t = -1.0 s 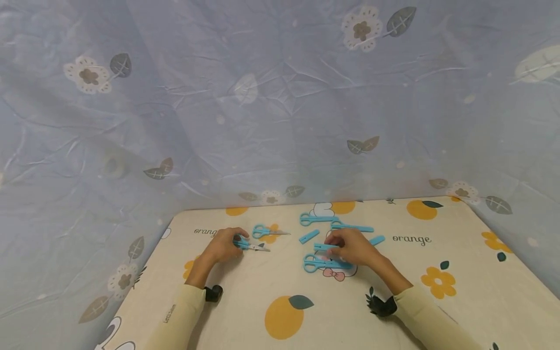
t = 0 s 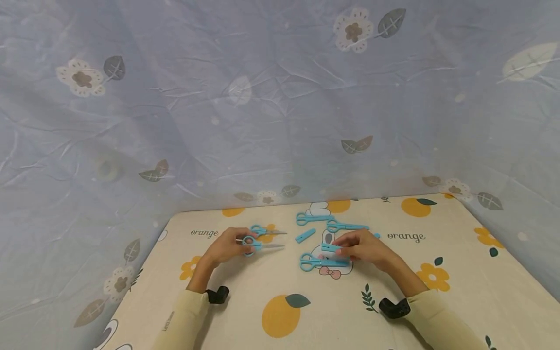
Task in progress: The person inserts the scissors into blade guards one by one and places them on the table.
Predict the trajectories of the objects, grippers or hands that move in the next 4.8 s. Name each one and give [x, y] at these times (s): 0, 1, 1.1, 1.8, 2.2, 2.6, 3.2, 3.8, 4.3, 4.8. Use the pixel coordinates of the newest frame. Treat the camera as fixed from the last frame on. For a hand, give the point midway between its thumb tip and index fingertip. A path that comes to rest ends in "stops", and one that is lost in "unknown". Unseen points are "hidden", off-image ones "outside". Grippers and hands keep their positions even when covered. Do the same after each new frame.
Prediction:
blue-handled scissors: [261, 246] [288, 243] [289, 243] [296, 243] [299, 245] [298, 243] [299, 243] [302, 244] stops
left hand: [256, 243] [282, 239] [283, 239] [289, 241] [292, 241] [291, 241] [292, 241] [297, 242] [300, 243] [301, 243]

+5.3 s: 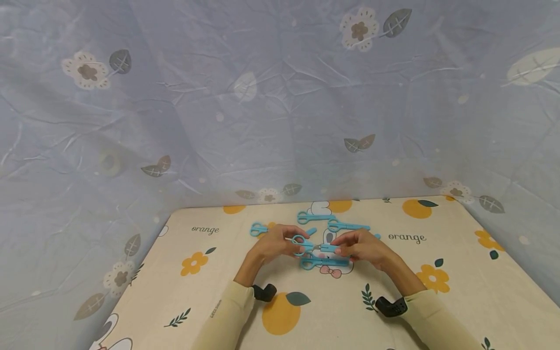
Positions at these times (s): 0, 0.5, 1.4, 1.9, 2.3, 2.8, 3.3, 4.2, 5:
left hand: [304, 243] [305, 244] [308, 246] [308, 246] [308, 246] [310, 249] [312, 249] [314, 250] [317, 251]

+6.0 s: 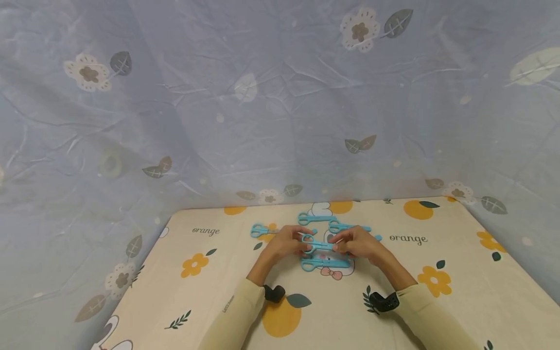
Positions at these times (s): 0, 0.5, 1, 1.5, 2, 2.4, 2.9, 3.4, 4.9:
blue-handled scissors: [315, 245] [310, 245] [309, 246] [308, 252] stops
left hand: [311, 240] [304, 241] [301, 240] [301, 245] [302, 247] [300, 246] [294, 239] [285, 231] [263, 227]
right hand: [330, 244] [326, 245] [325, 246] [325, 249] [325, 250] [323, 247] [319, 239] [313, 233] [306, 233]

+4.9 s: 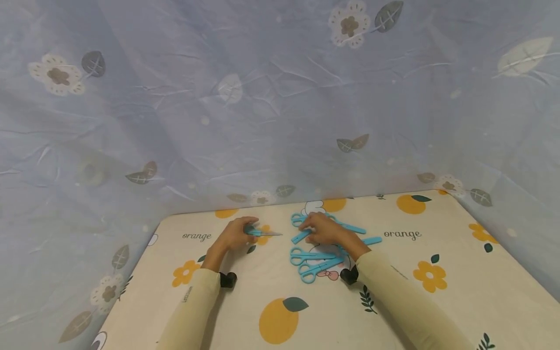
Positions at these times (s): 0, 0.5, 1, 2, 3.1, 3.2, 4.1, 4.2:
blue-handled scissors: [259, 232] [260, 233] [260, 234] [260, 237] [266, 239] [266, 239] [272, 240] [273, 241]
blue blade guard: [301, 236] [302, 236] [301, 239] [301, 235] [315, 235] [318, 235] [335, 240] [337, 240]
left hand: [257, 229] [257, 230] [257, 232] [258, 234] [263, 235] [262, 235] [266, 236] [267, 237]
right hand: [301, 234] [302, 235] [302, 238] [303, 235] [317, 235] [320, 236] [339, 240] [340, 240]

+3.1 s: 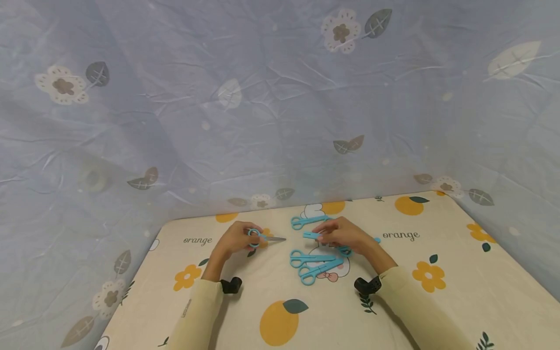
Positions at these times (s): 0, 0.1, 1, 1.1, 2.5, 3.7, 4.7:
blue-handled scissors: [264, 238] [265, 238] [270, 239] [271, 240] [287, 238] [294, 240] [298, 241]
blue blade guard: [313, 235] [316, 235] [333, 239] [335, 240] [334, 241] [331, 241] [329, 244]
left hand: [262, 235] [261, 236] [265, 237] [266, 237] [281, 236] [288, 236] [292, 238]
right hand: [315, 235] [318, 236] [336, 240] [338, 240] [337, 241] [335, 242] [331, 242]

